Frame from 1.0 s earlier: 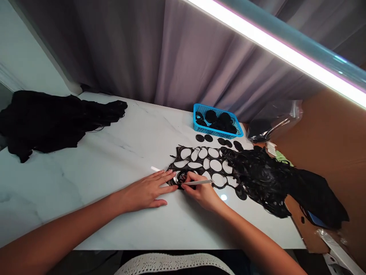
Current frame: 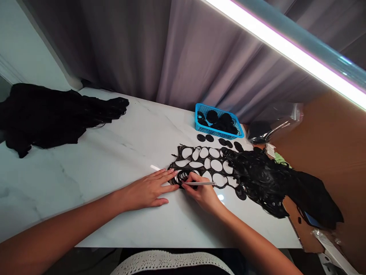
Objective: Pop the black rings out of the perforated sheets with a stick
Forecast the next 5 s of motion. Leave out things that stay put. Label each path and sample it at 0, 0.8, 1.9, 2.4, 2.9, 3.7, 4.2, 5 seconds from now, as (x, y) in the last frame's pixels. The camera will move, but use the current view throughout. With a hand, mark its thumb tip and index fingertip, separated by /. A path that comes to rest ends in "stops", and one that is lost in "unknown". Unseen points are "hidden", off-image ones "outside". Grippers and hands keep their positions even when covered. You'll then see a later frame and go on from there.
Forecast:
white stick: (199, 183) (236, 156) (243, 155) (248, 156) (249, 157) (236, 162) (238, 162) (255, 163)
black perforated sheet with empty holes: (203, 166) (203, 166) (203, 166) (203, 166) (203, 166) (203, 166) (203, 166) (220, 161)
bunch of black rings: (182, 178) (214, 155) (212, 154) (218, 151) (218, 153) (203, 112) (200, 111) hidden
left hand: (166, 200)/(179, 187) (169, 199)/(180, 186) (216, 152)/(215, 154) (215, 150)/(227, 150) (213, 147)/(226, 151) (207, 107)/(204, 108) (210, 108)/(207, 106) (132, 91)/(130, 85)
right hand: (184, 185)/(190, 189) (213, 154)/(221, 161) (230, 156)/(234, 161) (236, 156)/(240, 161) (237, 157)/(241, 163) (219, 165)/(222, 170) (221, 166)/(224, 169) (238, 157)/(232, 158)

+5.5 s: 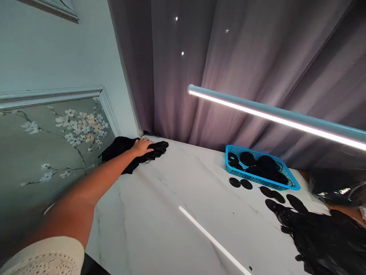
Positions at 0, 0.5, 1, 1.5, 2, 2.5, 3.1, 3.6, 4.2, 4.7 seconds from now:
white stick: (339, 237) (350, 242) (242, 201) (225, 186) hidden (276, 216) (278, 223) (299, 229) (306, 230) (302, 228)
black perforated sheet with mesh circles: (156, 148) (215, 195) (217, 193) (216, 197) (270, 197) (223, 213) (223, 214) (223, 210) (212, 201) (212, 201)
left hand: (153, 148)/(153, 144) (227, 253)/(233, 237) (203, 175)/(204, 170) (214, 171)/(215, 157) (197, 185)/(192, 191) (198, 177)/(193, 178) (181, 188)/(178, 171) (186, 184)/(186, 169) (250, 236)/(259, 225) (254, 244)/(266, 231)

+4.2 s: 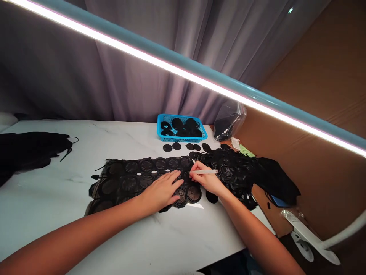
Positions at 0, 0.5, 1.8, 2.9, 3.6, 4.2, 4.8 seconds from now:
white stick: (206, 172) (204, 171) (204, 169) (196, 156) (224, 157) (212, 191) (208, 202)
left hand: (177, 195)/(183, 183) (181, 198)/(188, 184) (180, 198)/(188, 184) (182, 201)/(188, 181) (184, 208)/(192, 191) (183, 217)/(195, 202) (182, 217)/(195, 201)
right hand: (191, 171)/(192, 173) (191, 177)/(196, 180) (203, 164)/(201, 167) (186, 163)/(189, 164) (210, 158)/(214, 163) (198, 194)/(205, 201) (196, 199)/(197, 204)

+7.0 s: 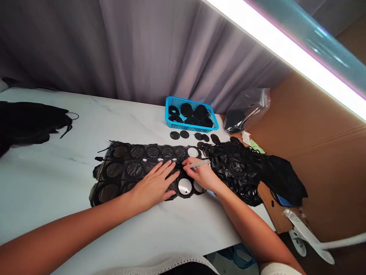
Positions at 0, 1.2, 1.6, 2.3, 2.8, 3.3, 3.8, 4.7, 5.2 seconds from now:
white stick: (197, 164) (198, 146) (193, 148) (222, 133) (186, 150) (179, 149) (178, 149) (194, 149) (181, 166)
left hand: (173, 194)/(179, 176) (175, 178)/(178, 162) (174, 177)/(178, 161) (173, 177)/(178, 160) (161, 183)/(163, 164) (161, 184)/(164, 164) (160, 184)/(164, 164) (159, 193)/(165, 171) (157, 201)/(166, 180)
right hand: (186, 166)/(189, 171) (189, 147)/(192, 152) (182, 153)/(186, 157) (213, 141)/(210, 142) (175, 154)/(177, 158) (166, 156)/(169, 160) (166, 157)/(168, 160) (181, 151)/(180, 154) (167, 173)/(171, 177)

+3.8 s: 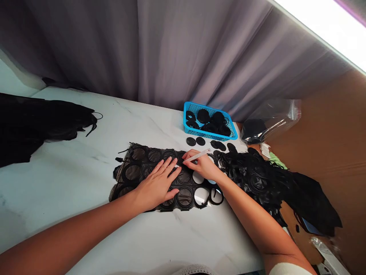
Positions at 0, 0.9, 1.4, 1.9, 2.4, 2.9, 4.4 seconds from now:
white stick: (197, 155) (215, 157) (200, 174) (198, 178) (207, 198) (203, 199) (184, 206)
left hand: (177, 189)/(181, 169) (176, 198)/(182, 177) (173, 206)/(183, 186) (172, 206)/(182, 187) (168, 228)/(183, 209) (168, 228)/(184, 210) (152, 235)/(167, 213)
right hand: (184, 162)/(186, 166) (201, 158)/(199, 161) (186, 179)/(190, 184) (196, 169)/(193, 173) (191, 199)/(192, 206) (188, 203)/(193, 211) (167, 211)/(168, 217)

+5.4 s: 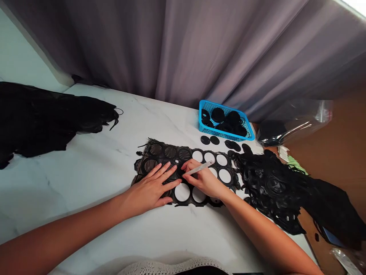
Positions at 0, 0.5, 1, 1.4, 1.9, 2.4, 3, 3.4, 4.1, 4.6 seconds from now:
white stick: (198, 169) (220, 151) (198, 150) (197, 150) (207, 144) (212, 137) (179, 148) (179, 148) (224, 146) (281, 161)
left hand: (171, 199)/(182, 182) (172, 200)/(182, 182) (175, 180)/(182, 163) (175, 180)/(182, 163) (174, 180)/(181, 163) (168, 182)/(171, 161) (163, 184)/(166, 164) (162, 185)/(166, 164) (161, 184)/(165, 164) (148, 180)/(149, 161)
right hand: (185, 174)/(189, 179) (207, 151)/(203, 152) (185, 156)/(189, 160) (185, 156)/(189, 159) (202, 145)/(198, 147) (202, 136)/(200, 139) (167, 156)/(172, 159) (166, 156)/(171, 159) (214, 142)/(210, 143) (246, 154)/(246, 158)

